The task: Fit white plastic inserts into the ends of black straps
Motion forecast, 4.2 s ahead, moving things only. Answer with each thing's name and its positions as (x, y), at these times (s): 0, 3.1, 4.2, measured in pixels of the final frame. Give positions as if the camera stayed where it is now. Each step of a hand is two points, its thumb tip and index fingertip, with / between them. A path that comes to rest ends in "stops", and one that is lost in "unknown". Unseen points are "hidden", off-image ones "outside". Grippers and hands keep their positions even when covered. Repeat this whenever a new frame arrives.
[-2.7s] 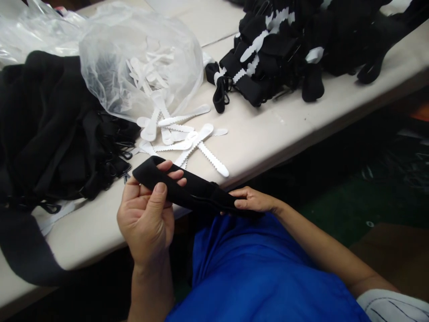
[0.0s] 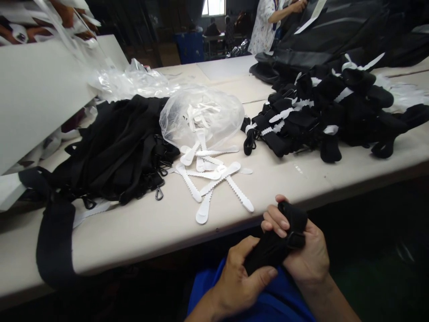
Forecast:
black strap with buckle: (276, 240) (193, 145) (209, 155)
white serrated plastic strip: (190, 183) (209, 152) (216, 159)
left hand: (278, 276)/(272, 256) (196, 143)/(199, 144) (209, 157)/(210, 153)
right hand: (286, 212)/(282, 201) (203, 160)/(209, 163) (214, 144)/(219, 145)

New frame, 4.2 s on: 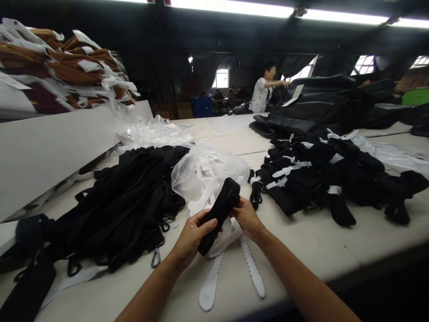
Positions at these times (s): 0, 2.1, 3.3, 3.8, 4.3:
white serrated plastic strip: (227, 224) (232, 216) (252, 232) (256, 230) (273, 183)
left hand: (219, 218)/(219, 211) (214, 219)/(207, 207) unknown
right hand: (224, 204)/(228, 203) (230, 203)/(228, 206) (232, 204)/(231, 197) (233, 194)/(231, 193) (268, 180)/(266, 178)

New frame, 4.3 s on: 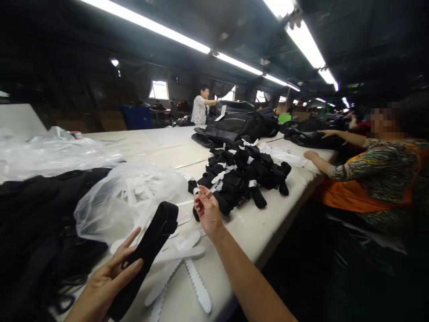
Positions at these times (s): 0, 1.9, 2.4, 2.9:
black strap with buckle: (146, 255) hidden hidden (137, 246)
white serrated plastic strip: (205, 191) hidden hidden (154, 241)

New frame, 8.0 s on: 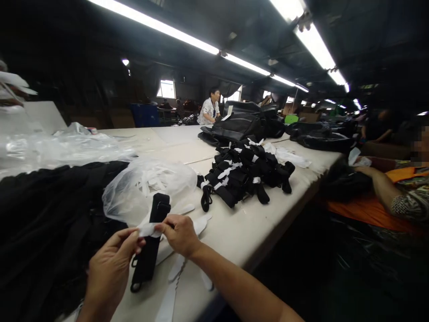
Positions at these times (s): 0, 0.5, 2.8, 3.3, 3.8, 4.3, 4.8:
black strap with buckle: (150, 243) (166, 237) (245, 161) stops
white serrated plastic strip: (149, 230) (160, 225) (242, 154) stops
black strap with buckle: hidden hidden (175, 277) outside outside (185, 317) outside
left hand: (146, 230)/(140, 229) (148, 235)/(146, 231) (98, 234)/(111, 223) unknown
right hand: (154, 225)/(163, 232) (162, 224)/(160, 220) unknown

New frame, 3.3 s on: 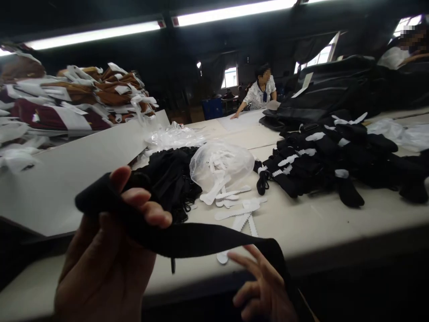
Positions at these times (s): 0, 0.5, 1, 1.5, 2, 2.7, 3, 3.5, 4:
black strap with buckle: (191, 239) (221, 287) (235, 243) (215, 242) (224, 255) (222, 263) (222, 300) (270, 296) (257, 264)
left hand: (108, 207)/(117, 174) (193, 227)/(198, 217) (226, 248)/(233, 246) (209, 211)/(212, 204) (207, 210)/(209, 202) (189, 224)/(186, 219) (169, 319)/(198, 264) outside/(275, 256) (253, 258)/(252, 232)
right hand: (264, 263)/(237, 250) outside (234, 272)/(217, 279) (236, 279)/(242, 284) (250, 276)/(237, 290) (260, 297)/(242, 271) (286, 308)/(267, 289) (284, 289)/(256, 261) (260, 258)/(251, 248)

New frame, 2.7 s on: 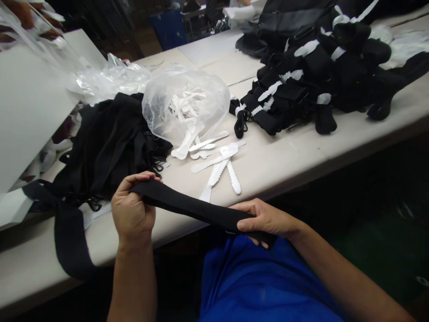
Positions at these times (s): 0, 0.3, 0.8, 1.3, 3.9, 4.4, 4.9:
black strap with buckle: (200, 210) (199, 247) (247, 229) (235, 203) hidden hidden (227, 224)
white serrated plastic strip: (212, 162) (212, 162) (212, 162) (212, 162) (204, 164) (212, 139) (207, 207)
left hand: (155, 184)/(148, 179) (135, 286)/(169, 221) (266, 270)/(252, 192) (231, 199)/(228, 176) unknown
right hand: (238, 228)/(222, 210) (262, 233)/(245, 223) (261, 221)/(232, 206) (238, 197)/(229, 190) (215, 166)/(215, 161) (222, 152)/(224, 153) (229, 218)/(235, 228)

